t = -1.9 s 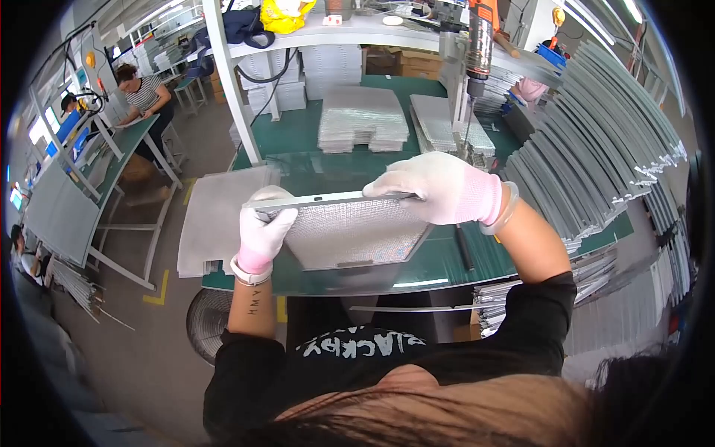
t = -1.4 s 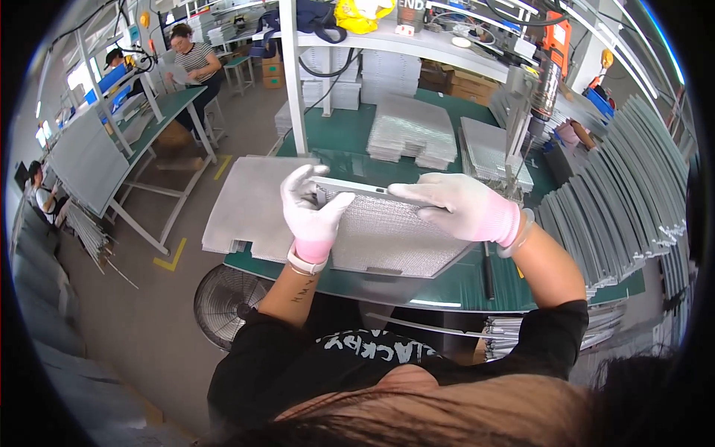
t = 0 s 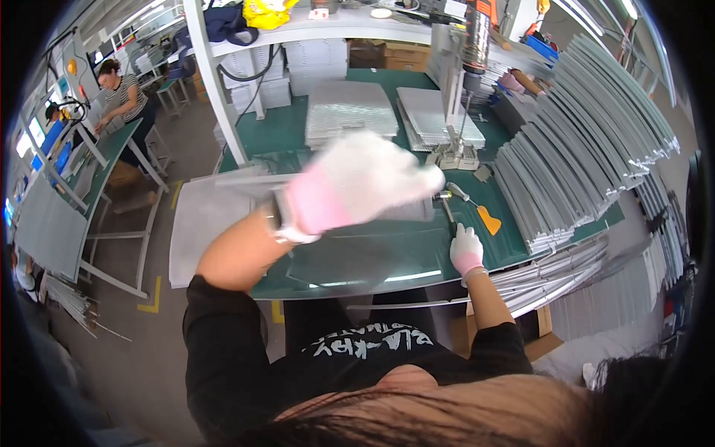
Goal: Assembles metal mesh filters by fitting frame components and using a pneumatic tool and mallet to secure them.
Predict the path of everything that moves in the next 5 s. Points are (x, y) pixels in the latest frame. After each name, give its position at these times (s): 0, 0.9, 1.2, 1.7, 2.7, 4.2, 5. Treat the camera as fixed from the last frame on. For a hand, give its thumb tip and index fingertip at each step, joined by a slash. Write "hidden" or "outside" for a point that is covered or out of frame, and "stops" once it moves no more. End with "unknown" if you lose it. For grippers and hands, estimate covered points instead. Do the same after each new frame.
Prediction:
framed metal mesh filter: (346, 201) (351, 191) (352, 191) (350, 190) (353, 186) (341, 209) (388, 300)
black-handled mallet: (454, 223) (495, 206) (487, 213) (462, 223) (452, 228) stops
orange power screwdriver with grey feeder: (476, 47) (476, 47) (476, 47) (476, 47) (483, 79) (488, 83) (466, 141)
left hand: (392, 179)/(416, 170) (440, 198)/(440, 155) (442, 199)/(443, 158) (442, 196)/(431, 184) (441, 187)/(434, 186) (425, 238)/(412, 237) (373, 277)/(362, 268)
right hand: (452, 242)/(462, 224) (513, 248)/(513, 211) (506, 249)/(505, 213) (469, 247)/(469, 224) (489, 34)/(486, 41) (513, 43)/(503, 33) (472, 105)/(456, 96)

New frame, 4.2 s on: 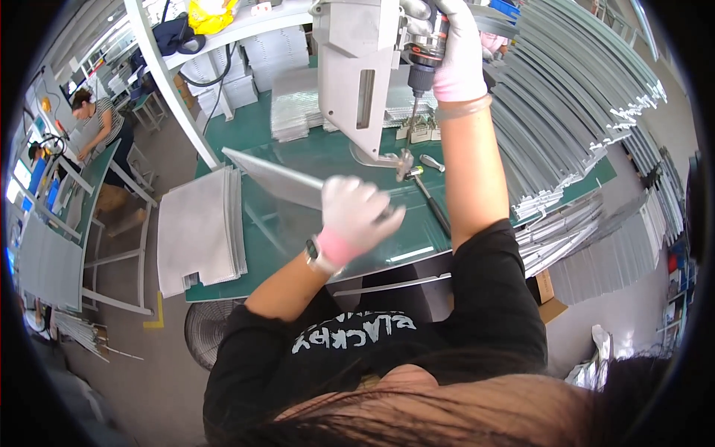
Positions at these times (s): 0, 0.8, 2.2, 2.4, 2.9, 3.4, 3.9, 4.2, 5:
framed metal mesh filter: (304, 196) (369, 283) (384, 298) (387, 294) (346, 236) (347, 233) (329, 213) (320, 176) (316, 184)
black-handled mallet: (430, 201) (430, 201) (430, 201) (430, 201) (430, 201) (430, 201) (430, 201) (430, 201) (505, 195)
orange power screwdriver with grey feeder: (427, 39) (411, 105) (411, 181) (391, 170) (442, 15) (431, 6) stops
left hand: (395, 215)/(380, 215) (348, 260)/(336, 253) (378, 294)/(384, 275) (375, 285)/(375, 265) (326, 180)/(316, 179) (348, 170)/(332, 163) (294, 135)/(285, 130) (383, 196)/(377, 161) (401, 203)/(387, 176)
right hand: outside (411, 65)/(396, 60) (420, 199)/(389, 161) (411, 168)/(369, 135) (435, 5)/outside (402, 187)/(380, 144) (377, 243)/(368, 228) (372, 232)/(373, 209) (514, 251)/(506, 209)

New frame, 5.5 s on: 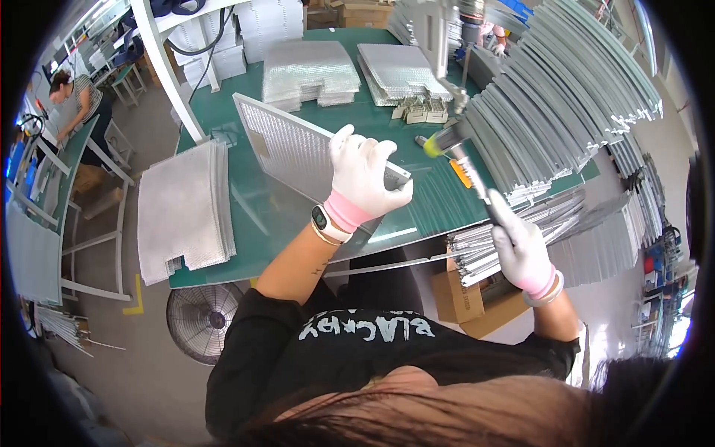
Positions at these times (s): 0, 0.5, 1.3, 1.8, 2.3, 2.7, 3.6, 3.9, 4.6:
framed metal mesh filter: (311, 156) (293, 155) (618, 106) (599, 32) stops
black-handled mallet: (475, 181) (431, 188) stops
fine notched mesh sheet: (179, 208) (179, 208) (179, 208) (179, 205) (148, 166) (307, 203) (321, 193) stops
left hand: (403, 180)/(395, 149) (369, 205)/(355, 188) (214, 241)/(182, 230) (210, 246)/(181, 241) (129, 224)/(121, 232) (341, 256)/(317, 252) (324, 217)/(307, 191) stops
right hand: (499, 233)/(496, 191) (435, 215)/(438, 191) (637, 220)/(652, 210) (667, 109)/(667, 114) (476, 218)/(475, 209) (371, 197)/(373, 178) (341, 74)/(356, 70) (335, 80)/(350, 68) (341, 81)/(352, 73)

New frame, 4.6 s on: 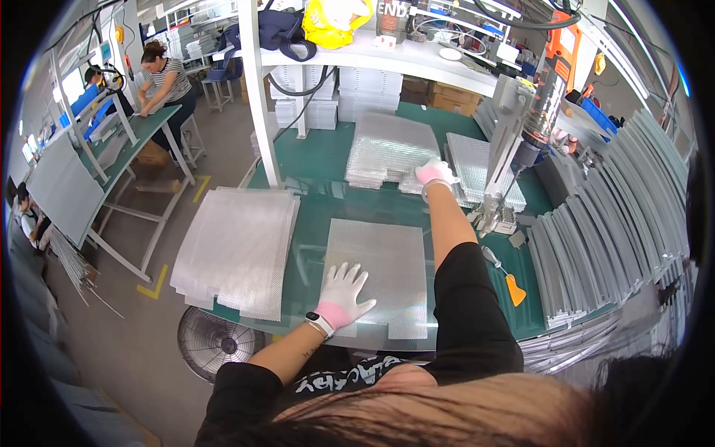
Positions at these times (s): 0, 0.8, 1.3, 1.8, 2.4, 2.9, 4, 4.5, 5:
shiny notched mesh sheet: (393, 144) (393, 144) (386, 141) (407, 148) (385, 270) (386, 276) (399, 276) stops
left hand: (373, 300)/(364, 271) (372, 299)/(363, 271) (373, 299)/(364, 270) (364, 289)/(357, 264) (348, 307)/(327, 279) (346, 306)/(324, 278) (347, 308)/(344, 281) stops
right hand: (425, 170)/(436, 163) (418, 166)/(435, 160) (422, 153)/(434, 137) (475, 176)/(485, 158) (441, 313)/(445, 296) (432, 314)/(434, 303) (465, 187)/(477, 188) (473, 177)/(495, 176) (494, 169)/(513, 168)

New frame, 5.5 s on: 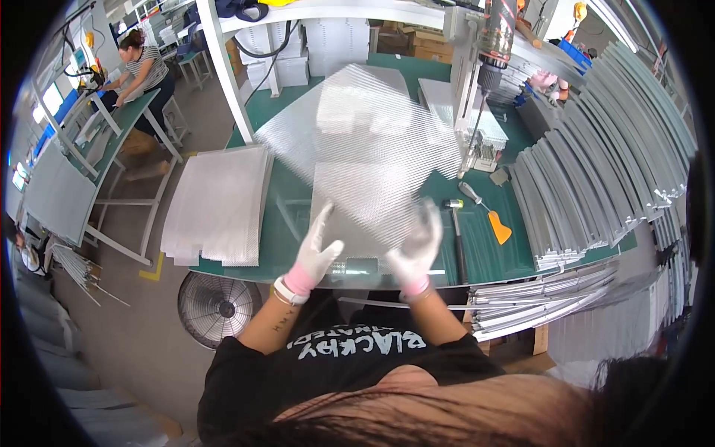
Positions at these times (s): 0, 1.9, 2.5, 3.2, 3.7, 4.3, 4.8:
shiny notched mesh sheet: (363, 156) (360, 213) (362, 222) (362, 222) (358, 235) (352, 238) (351, 239)
grey plastic latch: hidden (495, 174) (499, 175) (388, 313) (364, 298) (355, 300) (355, 300)
left hand: (334, 239)/(327, 209) (325, 242)/(315, 215) (326, 244)/(330, 223) (334, 291)/(332, 277) (338, 291)/(350, 293) (353, 301)/(362, 305) (353, 313)/(362, 311)
right hand: (385, 247)/(428, 203) (407, 230)/(414, 221) (486, 179)/(501, 171) (403, 310)/(404, 304) (373, 299)/(368, 297) (368, 301)/(367, 301) (383, 294)/(373, 300)

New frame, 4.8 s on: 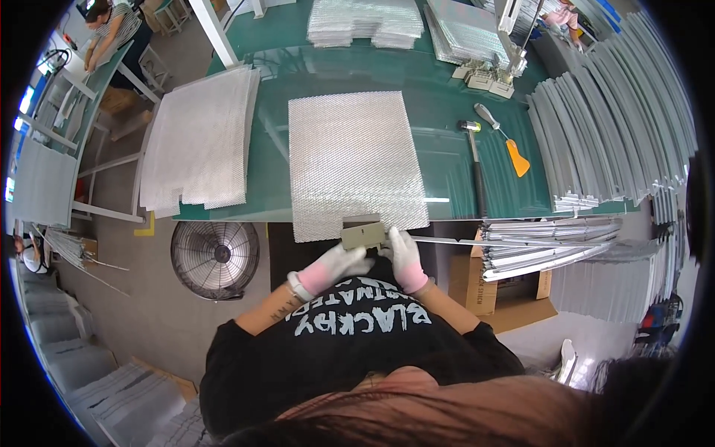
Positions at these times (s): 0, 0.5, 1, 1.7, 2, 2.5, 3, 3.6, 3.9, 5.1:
shiny notched mesh sheet: (355, 163) (370, 181) (368, 179) (354, 122) (354, 122) (354, 122) (354, 122) (354, 122) (354, 122) (354, 99)
grey plastic latch: (363, 236) (405, 247) (406, 241) (348, 170) (348, 170) (348, 170) (348, 170) (348, 170) (348, 170) (345, 145)
long aluminium frame strip: (447, 240) (447, 240) (447, 240) (420, 253) (473, 269) (425, 284) (434, 308) (444, 315) (423, 292) (421, 297)
long aluminium frame strip: hidden hidden hidden hidden hidden (556, 247) (539, 294) stops
left hand: (360, 250)/(370, 247) (402, 233)/(412, 200) (393, 225)/(407, 206) (351, 240)/(363, 234) (245, 231)/(276, 225) (265, 217)/(277, 230) (189, 203)/(205, 215) (290, 241)/(301, 234) (333, 252)/(322, 225) (397, 138)/(408, 143)
right hand: (393, 227)/(381, 234) (418, 237)/(402, 235) (401, 228)/(392, 227) (417, 245)/(409, 242) (527, 250)/(520, 245) (544, 210)/(538, 210) (483, 238)/(479, 232) (473, 113)/(464, 116) (417, 141)/(410, 145) (419, 197)/(418, 175)

